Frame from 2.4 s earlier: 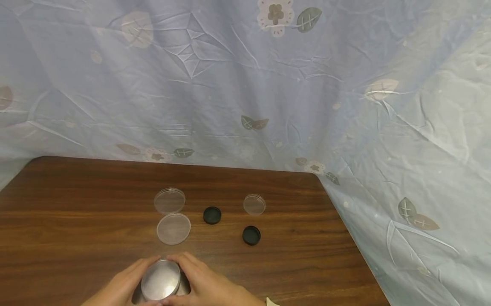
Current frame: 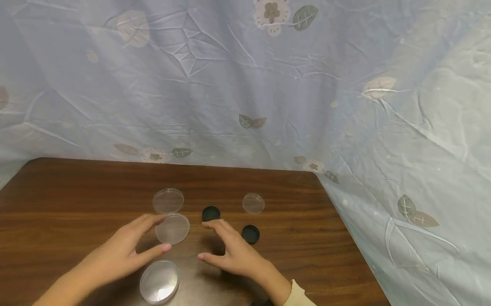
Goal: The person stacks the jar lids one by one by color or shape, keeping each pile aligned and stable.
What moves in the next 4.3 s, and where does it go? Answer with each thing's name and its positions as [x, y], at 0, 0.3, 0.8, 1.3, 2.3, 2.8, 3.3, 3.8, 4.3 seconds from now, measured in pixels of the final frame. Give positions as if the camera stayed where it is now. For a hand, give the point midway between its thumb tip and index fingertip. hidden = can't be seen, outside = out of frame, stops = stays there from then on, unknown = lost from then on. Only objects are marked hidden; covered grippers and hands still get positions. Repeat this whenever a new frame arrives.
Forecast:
small clear plastic lid: [253, 203] [253, 203] [253, 203] [253, 203] [253, 203] [253, 203] [252, 201] [251, 199] [244, 194]
left hand: [169, 230] [189, 203] [219, 194] [232, 194] [242, 201] [245, 201] [247, 201] [247, 200] [241, 194]
right hand: [200, 238] [225, 215] [246, 205] [257, 204] [257, 204] [256, 203] [254, 204] [254, 202] [248, 198]

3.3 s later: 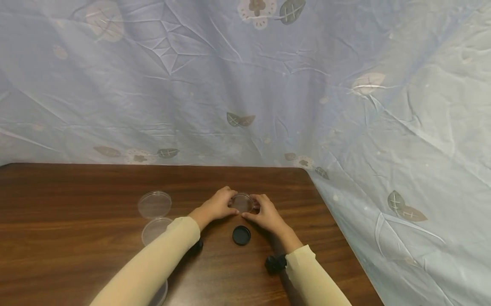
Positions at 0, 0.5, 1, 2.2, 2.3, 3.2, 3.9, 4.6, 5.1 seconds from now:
small clear plastic lid: [242, 202] [241, 200] [233, 196] [186, 234] [181, 240] [152, 279] [148, 284] stops
left hand: [238, 202] [238, 200] [231, 195] [183, 231] [178, 237] [148, 279] [145, 285] [142, 288] [142, 288]
right hand: [245, 205] [245, 203] [238, 199] [193, 234] [188, 239] [160, 275] [156, 279] stops

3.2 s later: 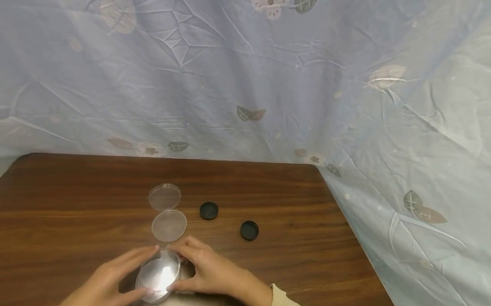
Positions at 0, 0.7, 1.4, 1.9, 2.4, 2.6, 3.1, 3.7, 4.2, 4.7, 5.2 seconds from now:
small clear plastic lid: [161, 269] [157, 274] [155, 276] stops
left hand: [157, 270] [154, 275] [151, 278] [151, 278] [152, 278] [152, 278] [142, 257] [145, 212] [153, 201] [157, 198] [162, 196]
right hand: [169, 266] [165, 270] [163, 272] [163, 272] [164, 272] [165, 272] [174, 256] [187, 212] [184, 199] [180, 196] [176, 194]

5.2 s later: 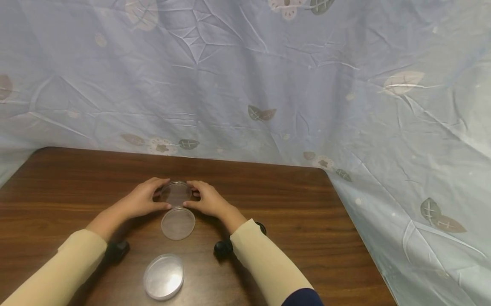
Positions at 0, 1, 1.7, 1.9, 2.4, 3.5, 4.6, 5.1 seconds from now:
clear round plastic lid: [176, 194] [184, 193] [198, 220] [203, 234] [217, 252] [230, 268] stops
left hand: [172, 192] [179, 192] [193, 219] [197, 232] [211, 251] [225, 266] [226, 268] [228, 268]
right hand: [185, 191] [192, 192] [209, 220] [213, 231] [228, 251] [238, 265] stops

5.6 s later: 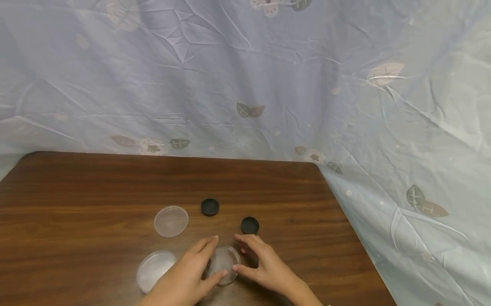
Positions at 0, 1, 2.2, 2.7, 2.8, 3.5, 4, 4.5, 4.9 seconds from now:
frosted clear plastic lid: [171, 221] [171, 221] [171, 221] [171, 222] [172, 222] [179, 221] [195, 236] [214, 251] [224, 258]
left hand: [223, 253] [160, 215] [168, 223] [170, 224] [170, 223] [177, 221] [192, 235] [210, 251] [220, 260]
right hand: [233, 250] [190, 219] [178, 221] [178, 222] [179, 222] [188, 221] [203, 236] [220, 250] [229, 258]

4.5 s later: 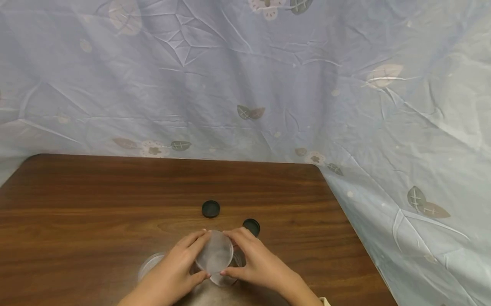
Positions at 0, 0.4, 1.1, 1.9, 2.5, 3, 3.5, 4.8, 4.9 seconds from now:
frosted clear plastic lid: [214, 252] [224, 259] [226, 264] stops
left hand: [211, 252] [220, 261] [222, 267] [222, 266] [222, 265] [222, 266] [222, 268] [231, 240] [226, 229]
right hand: [220, 251] [229, 259] [231, 264] [231, 263] [231, 264] [231, 264] [231, 264] [246, 241] [247, 237]

